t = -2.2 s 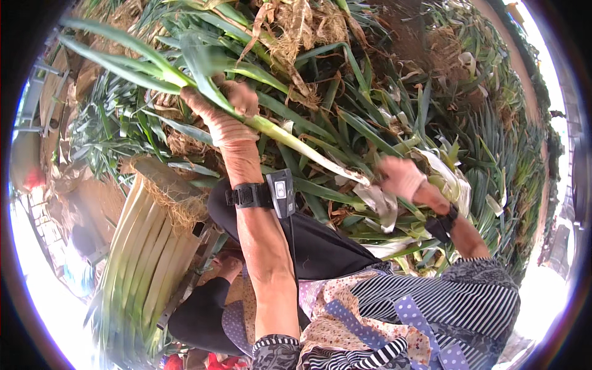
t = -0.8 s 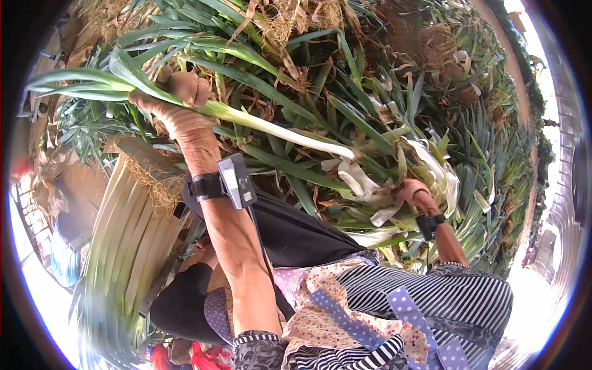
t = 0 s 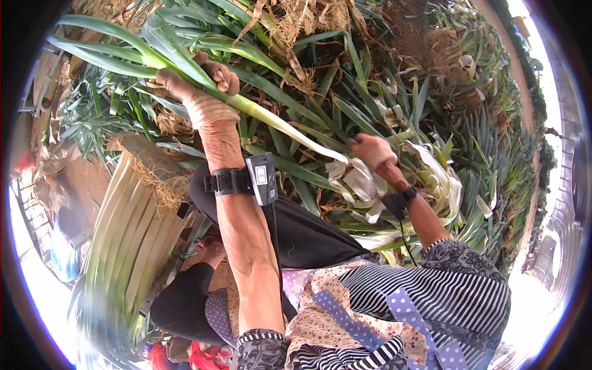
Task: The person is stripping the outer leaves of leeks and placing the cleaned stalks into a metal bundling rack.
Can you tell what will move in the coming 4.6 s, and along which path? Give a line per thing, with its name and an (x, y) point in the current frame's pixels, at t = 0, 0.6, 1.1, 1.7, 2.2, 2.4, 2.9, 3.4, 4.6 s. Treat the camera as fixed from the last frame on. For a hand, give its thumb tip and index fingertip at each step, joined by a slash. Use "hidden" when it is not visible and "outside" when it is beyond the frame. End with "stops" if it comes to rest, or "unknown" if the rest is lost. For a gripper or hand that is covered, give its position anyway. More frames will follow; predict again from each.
slender leek with white stalk: (239, 102) (261, 77) (268, 70) (268, 69) (281, 84) (273, 95) (237, 89) (227, 84) (248, 92)
long green outer leek leaf: hidden hidden hidden hidden (383, 66) (324, 56) (396, 63) hidden hidden
left hand: (151, 81)/(211, 53) (245, 47)/(241, 46) (258, 72)/(256, 55) (269, 68)/(257, 60) (241, 53)/(241, 64) (240, 46)/(251, 51) (207, 58)/(216, 65) (185, 60)/(192, 68) (188, 71)/(233, 56)
right hand: (352, 144)/(360, 144) (284, 117)/(290, 103) (290, 116)/(286, 102) (282, 98)/(290, 88) (293, 113)/(298, 112) (295, 122)/(295, 129) (349, 119)/(347, 116) (450, 164)/(459, 163) (277, 106)/(273, 100)

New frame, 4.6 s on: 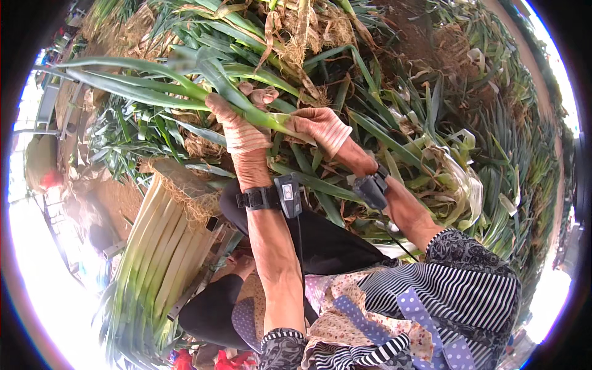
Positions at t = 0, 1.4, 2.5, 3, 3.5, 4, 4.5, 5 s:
slender leek with white stalk: (259, 117) (246, 137) (249, 134) (249, 124) (244, 112) (240, 109) stops
left hand: (202, 105)/(241, 87) (163, 136)/(189, 120) (191, 117)/(212, 117) (189, 116)/(210, 118) (184, 106)/(214, 93) (221, 89)/(228, 96) (213, 91)/(225, 99) (217, 91)/(231, 99)
right hand: (287, 127)/(284, 122) (430, 180)/(432, 182) (405, 161)/(404, 154) (389, 152)/(404, 116) (368, 159)/(365, 153) (329, 155)/(332, 127) (349, 141)/(352, 133) (327, 139)/(330, 133)

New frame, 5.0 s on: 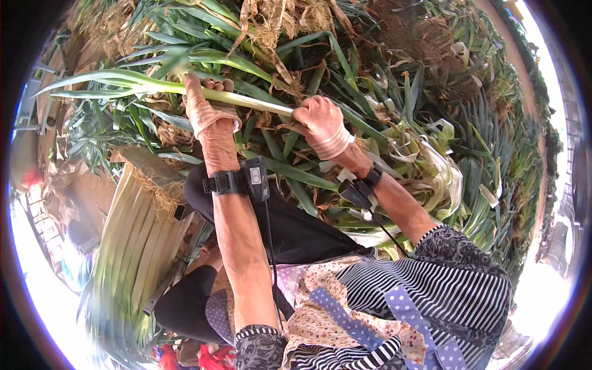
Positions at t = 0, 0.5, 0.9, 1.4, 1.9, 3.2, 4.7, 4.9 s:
slender leek with white stalk: (208, 93) (211, 97) (217, 106) (152, 162) outside hidden hidden hidden
thick leek with long green leaves: (256, 71) (256, 71) (256, 71) (256, 71) (256, 71) (256, 71) (235, 76) (227, 94)
left hand: (187, 74)/(201, 82) (183, 76)/(194, 85) (168, 81)/(186, 88) (67, 178)/(90, 164) outside (121, 169)/(128, 172) (216, 67)/(229, 63) (188, 84)/(202, 78)
right hand: (298, 123)/(301, 117) (342, 149)/(345, 146) (375, 172)/(374, 158) (309, 150)/(315, 135) (352, 127)/(352, 122) (314, 126)/(317, 118) (263, 103)/(265, 86) (291, 120)/(289, 102)

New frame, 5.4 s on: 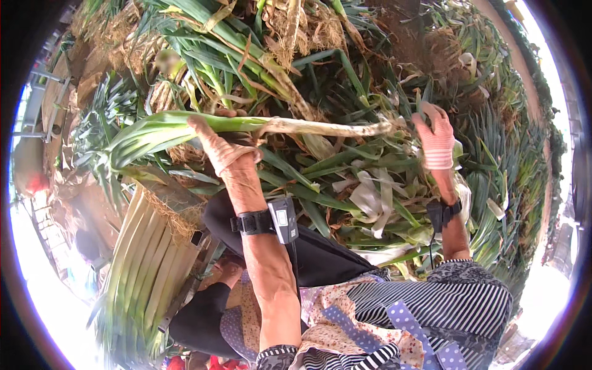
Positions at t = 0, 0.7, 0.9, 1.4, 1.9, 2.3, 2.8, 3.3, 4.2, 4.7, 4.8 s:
thick leek with long green leaves: (245, 124) (282, 79) (287, 93) (274, 123) (238, 142) (248, 139) (260, 118) (250, 124) (204, 193) (239, 171) (231, 166)
left hand: (190, 120)/(223, 110) (314, 120)/(311, 122) (216, 103)/(240, 104) (221, 102)/(239, 94) (177, 141)/(218, 124) (189, 127)/(223, 107) (235, 100)/(242, 93) (186, 113)/(211, 104) (107, 188)/(122, 171) (138, 157)/(168, 148) (139, 153)/(171, 138)
right hand: (410, 127)/(417, 111) (321, 135)/(319, 121) (326, 153)/(330, 133) (325, 163)/(326, 136) (347, 128)/(346, 126) (437, 154)/(445, 151) (296, 137)/(292, 122) (381, 207)/(381, 205) (401, 200)/(397, 195) (368, 203)/(369, 179) (380, 194)/(383, 184)

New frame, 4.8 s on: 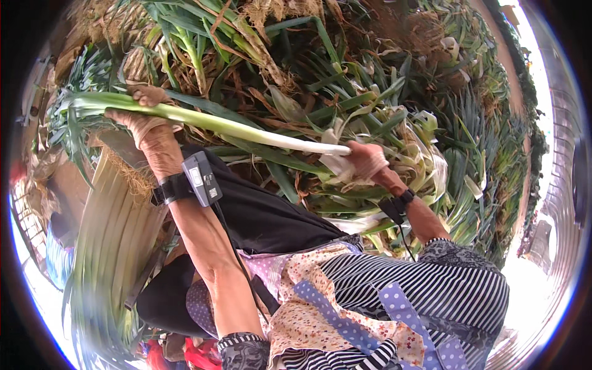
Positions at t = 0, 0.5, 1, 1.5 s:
thick leek with long green leaves: (190, 117) (198, 86) (63, 219) outside
left hand: (102, 111)/(134, 94) (130, 86)/(160, 76) unknown
right hand: (350, 159)/(354, 150) (377, 133)/(390, 112) (346, 111)/(351, 106) (313, 115)/(314, 104)

